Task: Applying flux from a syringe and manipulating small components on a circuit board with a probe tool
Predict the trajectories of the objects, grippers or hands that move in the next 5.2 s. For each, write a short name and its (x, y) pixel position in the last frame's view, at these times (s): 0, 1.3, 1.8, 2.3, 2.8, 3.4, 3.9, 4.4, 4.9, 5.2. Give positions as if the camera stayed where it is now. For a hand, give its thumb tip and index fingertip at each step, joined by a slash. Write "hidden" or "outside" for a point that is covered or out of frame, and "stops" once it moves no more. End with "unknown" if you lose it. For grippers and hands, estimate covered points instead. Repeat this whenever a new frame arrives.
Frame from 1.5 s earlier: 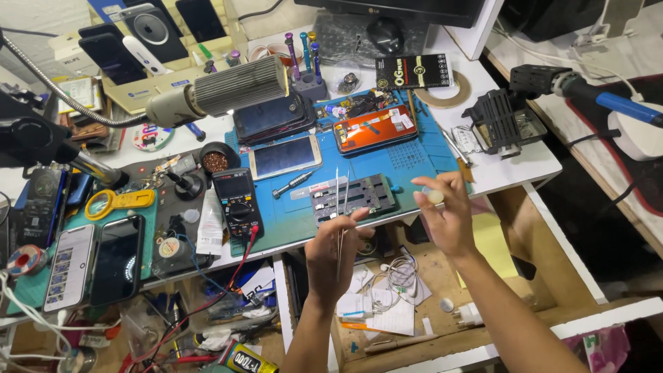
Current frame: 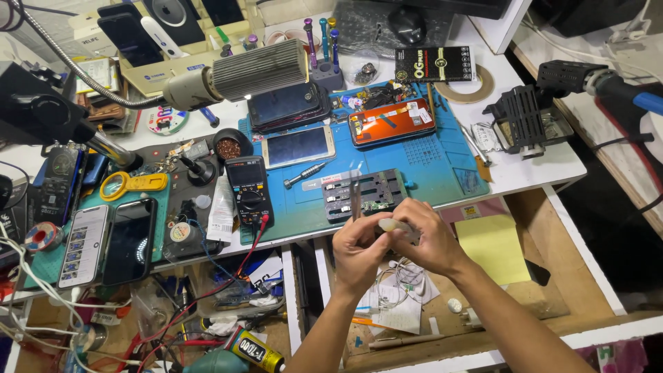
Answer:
clear syringe of yellow flux: (399, 229) (454, 183) (446, 189) (442, 191) (437, 194) stops
metal tweezers: (355, 203) (356, 206) (359, 219) (335, 220) (347, 215) (358, 220) (358, 220) (354, 218) (322, 205) (330, 209)
left hand: (397, 232)/(388, 216) (354, 218)/(335, 183) (355, 220)/(370, 207) (338, 219)/(352, 198) (357, 214)/(353, 192) (368, 216)/(375, 210) (368, 217)/(376, 210) (363, 214)/(371, 207) (335, 197)/(343, 204) (345, 201)/(349, 208)
right hand: (386, 232)/(392, 233) (467, 174)/(447, 190) (453, 180)/(438, 184) (442, 187)/(433, 183) (432, 188)/(425, 189) (431, 194)/(425, 191) (431, 194)/(426, 192) (432, 193)/(426, 191) (426, 189)/(422, 198) (425, 186)/(420, 202)

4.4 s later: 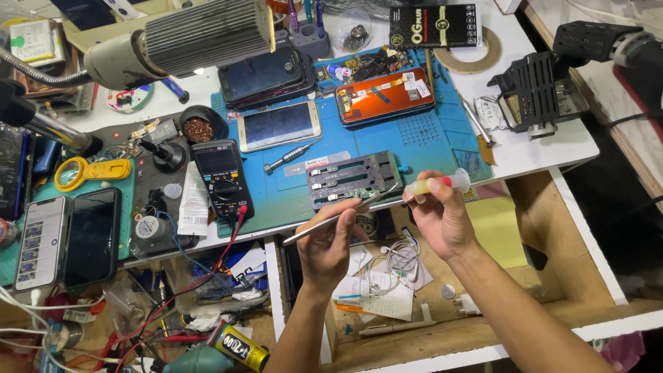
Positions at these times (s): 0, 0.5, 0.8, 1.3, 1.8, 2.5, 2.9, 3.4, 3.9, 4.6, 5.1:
metal tweezers: (341, 216) (304, 199) (315, 201) (315, 201) (315, 201) (315, 202) (316, 204) (335, 214) (340, 223) (338, 216) (333, 210)
left hand: (351, 211)/(360, 202) (320, 190)/(329, 197) (331, 192)/(337, 199) (332, 192)/(337, 199) (332, 192)/(339, 199) (331, 192)/(338, 199) (331, 194)/(338, 201) (346, 208)/(351, 210) (358, 217)/(365, 217) (352, 212)/(360, 213) (338, 203)/(347, 204)
right hand: (430, 182)/(424, 179) (423, 177)/(418, 186) (423, 173)/(416, 190) (423, 171)/(417, 190) (424, 171)/(418, 190) (422, 172)/(418, 190) (430, 166)/(417, 187) (435, 171)/(415, 180) (432, 172)/(414, 183) stops

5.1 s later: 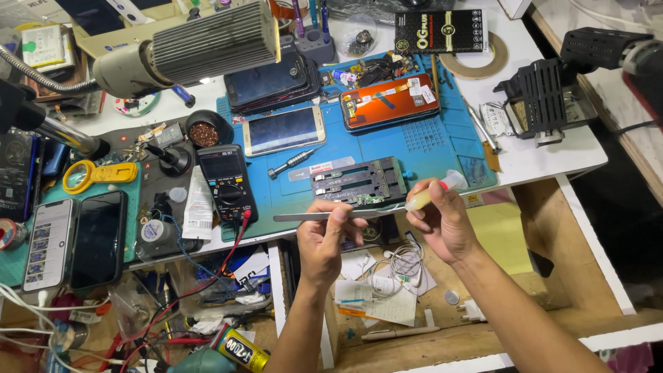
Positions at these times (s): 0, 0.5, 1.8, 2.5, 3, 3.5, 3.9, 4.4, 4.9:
clear syringe of yellow flux: (434, 192) (437, 185) (438, 183) (447, 182) (434, 196) (448, 183) stops
metal tweezers: (337, 216) (322, 209) (342, 215) (343, 225) (361, 216) (348, 242) (344, 206) (361, 216) (362, 209)
left hand: (341, 209)/(350, 210) (333, 199)/(337, 204) (354, 206)/(358, 207) (354, 221)/(366, 204) (382, 231)/(382, 203) (348, 223)/(366, 207) (342, 212)/(358, 193) (369, 223)/(366, 215) (365, 215)/(363, 222)
right hand: (433, 182)/(417, 192) (433, 176)/(421, 184) (431, 173)/(420, 182) (444, 172)/(427, 181) (436, 187)/(418, 205) (448, 169)/(430, 185) (450, 169)/(431, 183) stops

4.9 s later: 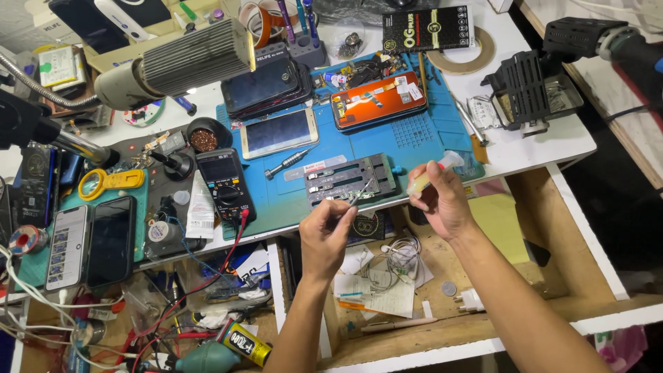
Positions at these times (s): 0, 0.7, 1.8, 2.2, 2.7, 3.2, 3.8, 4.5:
metal tweezers: (350, 204) (367, 219) (366, 217) (365, 216) (367, 217) (368, 217) (367, 218) (329, 215)
left hand: (354, 210)/(351, 217) (368, 227)/(363, 227) (372, 224)/(363, 223) (373, 224)/(362, 223) (373, 225)/(363, 226) (373, 228)/(363, 227) (370, 229)/(361, 229) (320, 197)/(340, 175)

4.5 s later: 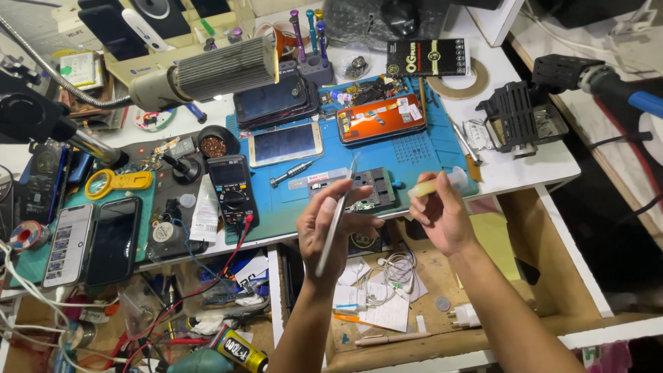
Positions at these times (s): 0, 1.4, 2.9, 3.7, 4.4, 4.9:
clear syringe of yellow flux: (436, 184) (432, 191) (402, 217) (402, 218) (449, 176) (412, 200)
metal tweezers: (336, 220) (401, 233) hidden hidden (347, 216) (309, 214)
left hand: (328, 202)/(348, 182) (399, 238)/(385, 251) (382, 231)/(388, 238) (379, 231)/(385, 241) (363, 218)/(370, 225) (318, 210)/(339, 199)
right hand: (443, 173)/(420, 181) (418, 207)/(402, 215) (395, 229)/(387, 238) (391, 230)/(393, 243) (439, 190)/(481, 147) (400, 204)/(394, 189)

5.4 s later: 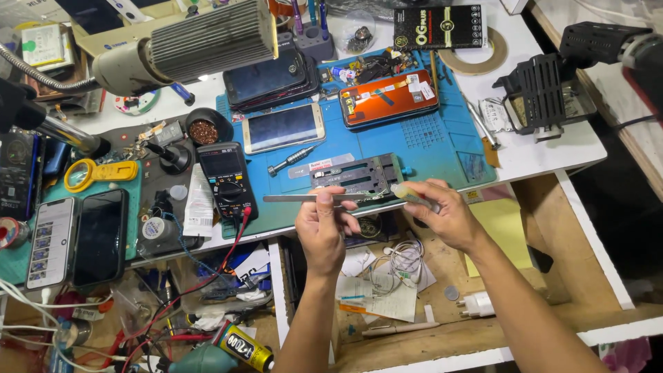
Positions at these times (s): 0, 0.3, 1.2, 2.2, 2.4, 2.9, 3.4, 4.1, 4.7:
clear syringe of yellow flux: (415, 199) (414, 202) (412, 204) (412, 205) (412, 204) (412, 204) (416, 202) (448, 174) (445, 172)
left hand: (324, 193)/(343, 191) (324, 191)/(344, 191) (323, 192)/(341, 191) (323, 192)/(342, 193) (324, 193)/(343, 193) (325, 192)/(344, 193) (316, 191)/(333, 190) (336, 193)/(344, 188) (337, 194)/(342, 193)
right hand: (407, 209)/(401, 188) (407, 213)/(402, 192) (407, 215)/(401, 194) (408, 216)/(402, 196) (408, 216)/(401, 196) (407, 217)/(401, 196) (407, 212)/(401, 193) (440, 176)/(443, 166) (437, 178)/(439, 168)

